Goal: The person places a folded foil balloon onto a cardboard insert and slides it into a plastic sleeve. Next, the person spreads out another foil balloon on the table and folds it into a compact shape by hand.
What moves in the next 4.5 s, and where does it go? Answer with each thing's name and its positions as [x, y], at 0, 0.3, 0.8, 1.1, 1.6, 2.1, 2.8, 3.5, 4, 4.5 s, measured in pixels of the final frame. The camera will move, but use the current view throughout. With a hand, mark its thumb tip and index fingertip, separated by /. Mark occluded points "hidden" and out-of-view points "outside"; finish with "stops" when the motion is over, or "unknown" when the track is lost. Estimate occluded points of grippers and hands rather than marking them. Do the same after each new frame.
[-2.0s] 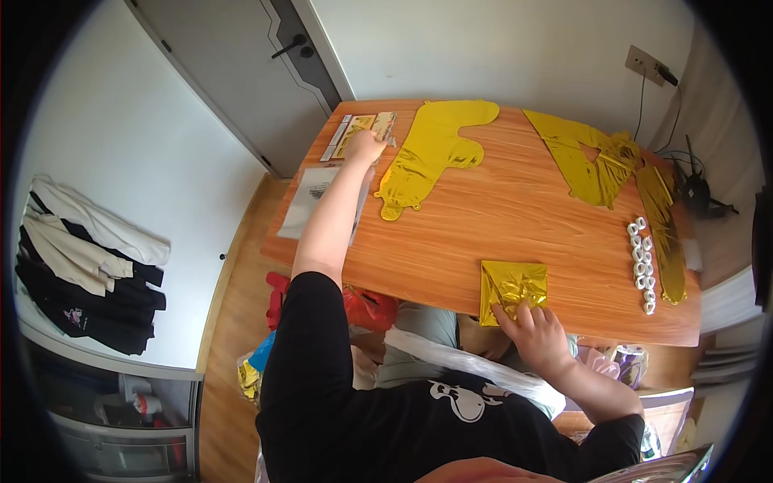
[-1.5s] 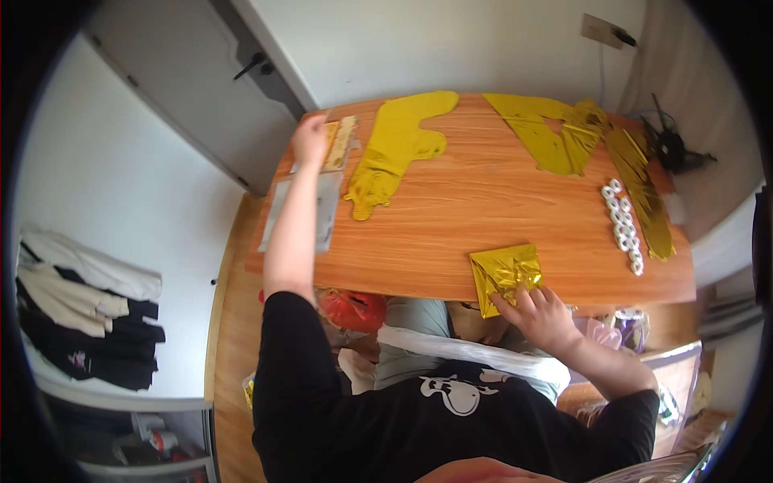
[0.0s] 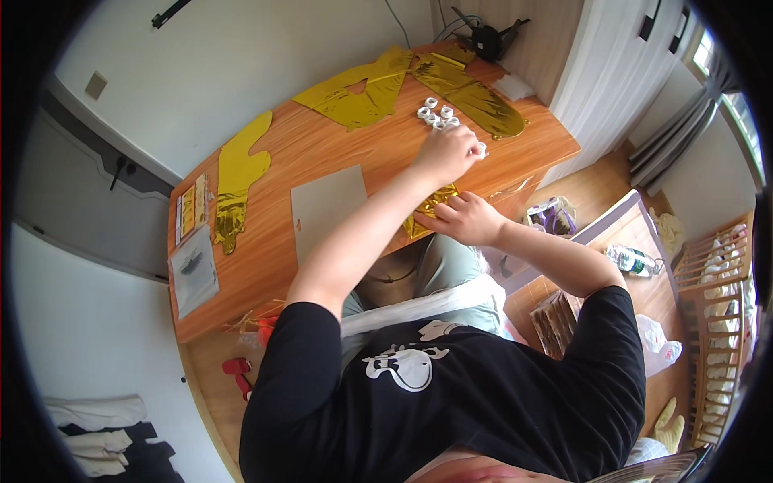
folded gold foil balloon: [432, 208] [408, 190] [337, 204] [338, 211] [343, 216] [344, 217] [340, 216] stops
small white ribbon roll: [481, 151] [325, 206] hidden hidden hidden hidden hidden hidden hidden hidden
left hand: [476, 157]/[472, 152] [329, 213]/[321, 206] [341, 254]/[300, 211] [334, 238]/[304, 206] [346, 237]/[334, 201] [338, 253]/[344, 215] [339, 259]/[335, 213] [335, 265]/[314, 196] [334, 273]/[309, 204] [333, 280]/[321, 233]
right hand: [444, 223]/[416, 216] [436, 207]/[416, 195] [348, 187]/[350, 179] [354, 196]/[356, 174] [353, 214]/[346, 190] [378, 233]/[347, 191] [328, 242]/[324, 196] [330, 245]/[324, 198] [328, 254]/[323, 199] unknown

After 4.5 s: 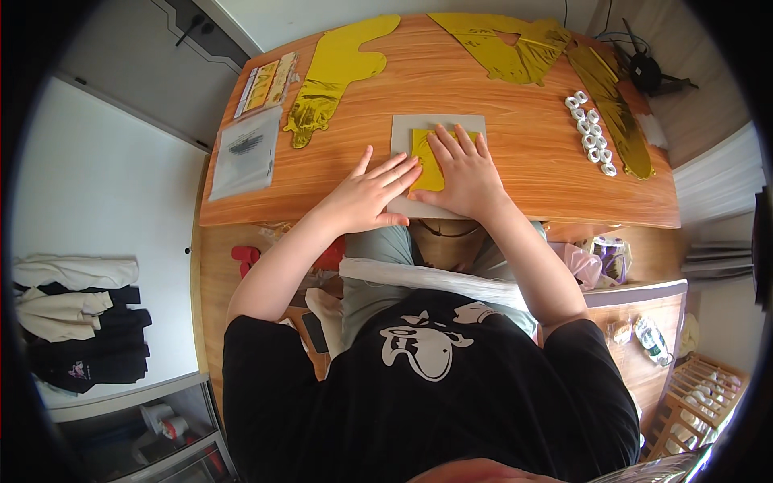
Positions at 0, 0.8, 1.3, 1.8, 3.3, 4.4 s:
clear plastic sleeve with warning text: [245, 153] [245, 153] [245, 153] [247, 152] [340, 165] [366, 165]
left hand: [410, 225]/[417, 169] [405, 210]/[409, 181] [407, 207]/[406, 183] [269, 148]/[264, 137] [364, 183]/[348, 136] [414, 162]/[417, 138]

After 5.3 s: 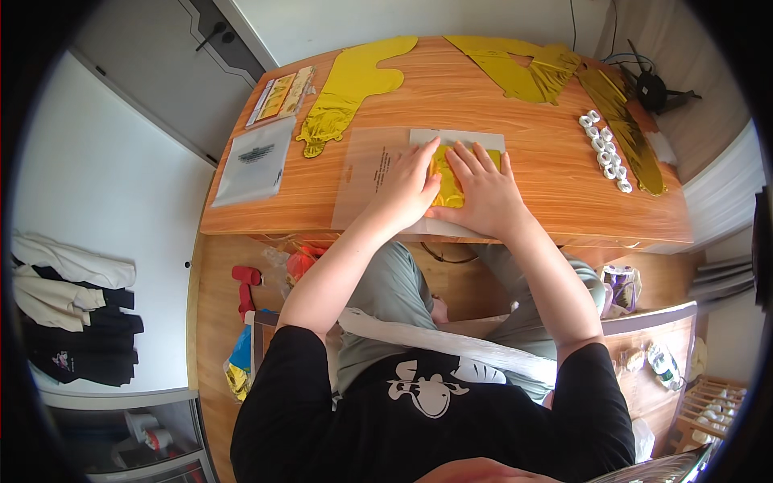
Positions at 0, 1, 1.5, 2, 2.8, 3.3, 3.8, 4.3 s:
folded gold foil balloon: hidden [427, 186] [427, 187] [410, 186] [428, 193] [442, 199] [442, 190] [428, 178]
cardboard insert card: hidden [421, 186] [417, 188] [401, 186] [420, 194] [434, 200] [435, 192] [431, 176]
clear plastic sleeve with warning text: [389, 179] [391, 189] [400, 191] [399, 188] [417, 195] [431, 201] [436, 194] [433, 179]
left hand: [437, 176]/[434, 139] [424, 198]/[413, 152] [425, 197]/[413, 149] [423, 202]/[420, 156] unknown

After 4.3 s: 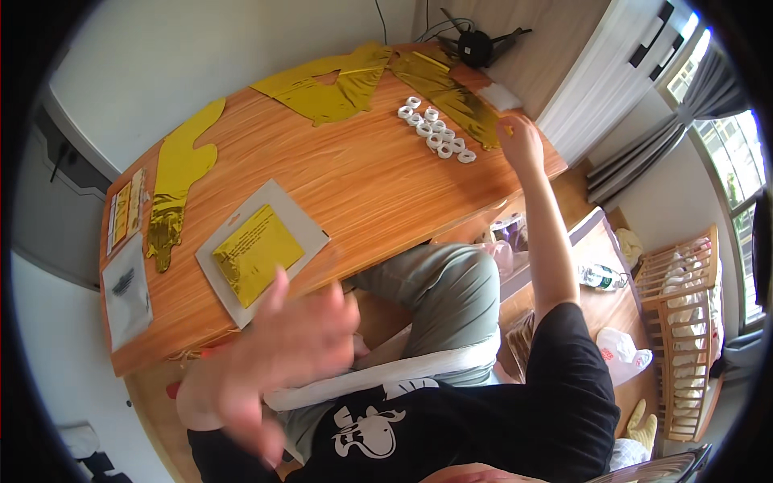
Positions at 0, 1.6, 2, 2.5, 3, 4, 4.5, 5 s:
folded gold foil balloon: [258, 254] [258, 254] [271, 251] [275, 252] [272, 252] [267, 253] [275, 252] [274, 254]
thin translucent straw: hidden [353, 225] [339, 242] [326, 245] hidden hidden hidden hidden
left hand: [296, 434]/[342, 342] [261, 250]/[254, 183] [287, 278]/[284, 229] [297, 278]/[288, 227] unknown
right hand: [503, 125]/[505, 121] [394, 223]/[387, 216] [360, 253]/[360, 247] [336, 252]/[337, 241] [325, 238]/[331, 231] [303, 323]/[287, 278] [299, 315]/[290, 275] [301, 308]/[295, 263]

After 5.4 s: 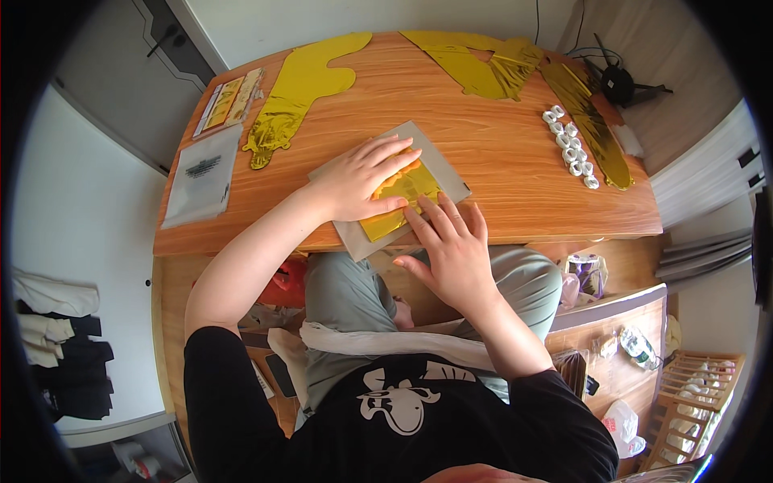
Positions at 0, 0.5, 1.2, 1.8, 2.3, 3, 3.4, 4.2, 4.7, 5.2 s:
folded gold foil balloon: [390, 194] [391, 194] [405, 179] [416, 167] [415, 167] [414, 167] [408, 187] [413, 217] [410, 227] [404, 229]
cardboard insert card: [389, 190] [390, 189] [403, 175] [414, 164] [413, 163] [411, 163] [408, 185] [412, 212] [409, 223] [403, 225]
clear plastic sleeve with warning text: [390, 193] [391, 192] [410, 167] [412, 168] [411, 167] [413, 167] [409, 189] [414, 212] [410, 223] [404, 225]
right hand: [397, 259]/[413, 208] [395, 262]/[413, 209] [385, 235]/[382, 225] [382, 230]/[384, 222] [382, 234]/[387, 224] [443, 239]/[443, 237] [618, 302]/[613, 298] [470, 269]/[471, 249] [478, 264]/[474, 253] [473, 269]/[467, 257]

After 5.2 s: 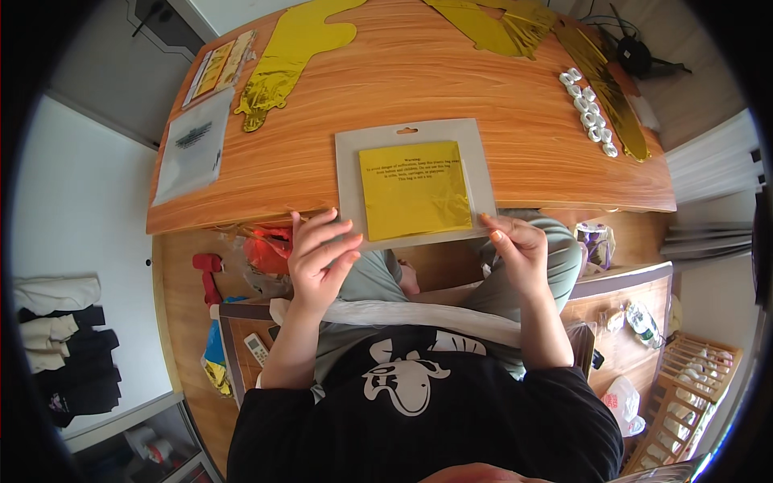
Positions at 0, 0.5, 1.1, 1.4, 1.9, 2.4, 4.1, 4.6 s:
folded gold foil balloon: [414, 190] [409, 188] [410, 187] [408, 185] [405, 193] [404, 196] [461, 205] [447, 203]
cardboard insert card: [413, 185] [410, 181] [410, 179] [409, 176] [406, 182] [405, 187] [459, 196] [445, 193]
clear plastic sleeve with warning text: [414, 185] [411, 181] [411, 179] [410, 176] [407, 182] [406, 187] [460, 196] [446, 193]
thin adhesive backing strip: hidden hidden [474, 267] [473, 267] [474, 275] [474, 282] [484, 289] [477, 283]
left hand: [361, 252]/[358, 239] [346, 245]/[349, 234] [340, 238]/[340, 222] [338, 235]/[337, 219] [334, 235]/[333, 220] [331, 233]/[329, 218] [146, 137]/[169, 36] [173, 135]/[216, 30]
right hand: [488, 233]/[483, 221] [484, 231]/[482, 229] [484, 223]/[487, 227] [485, 222]/[495, 230] [486, 223]/[493, 218] [483, 232]/[480, 228] [524, 234]/[518, 230] [521, 233]/[517, 229]

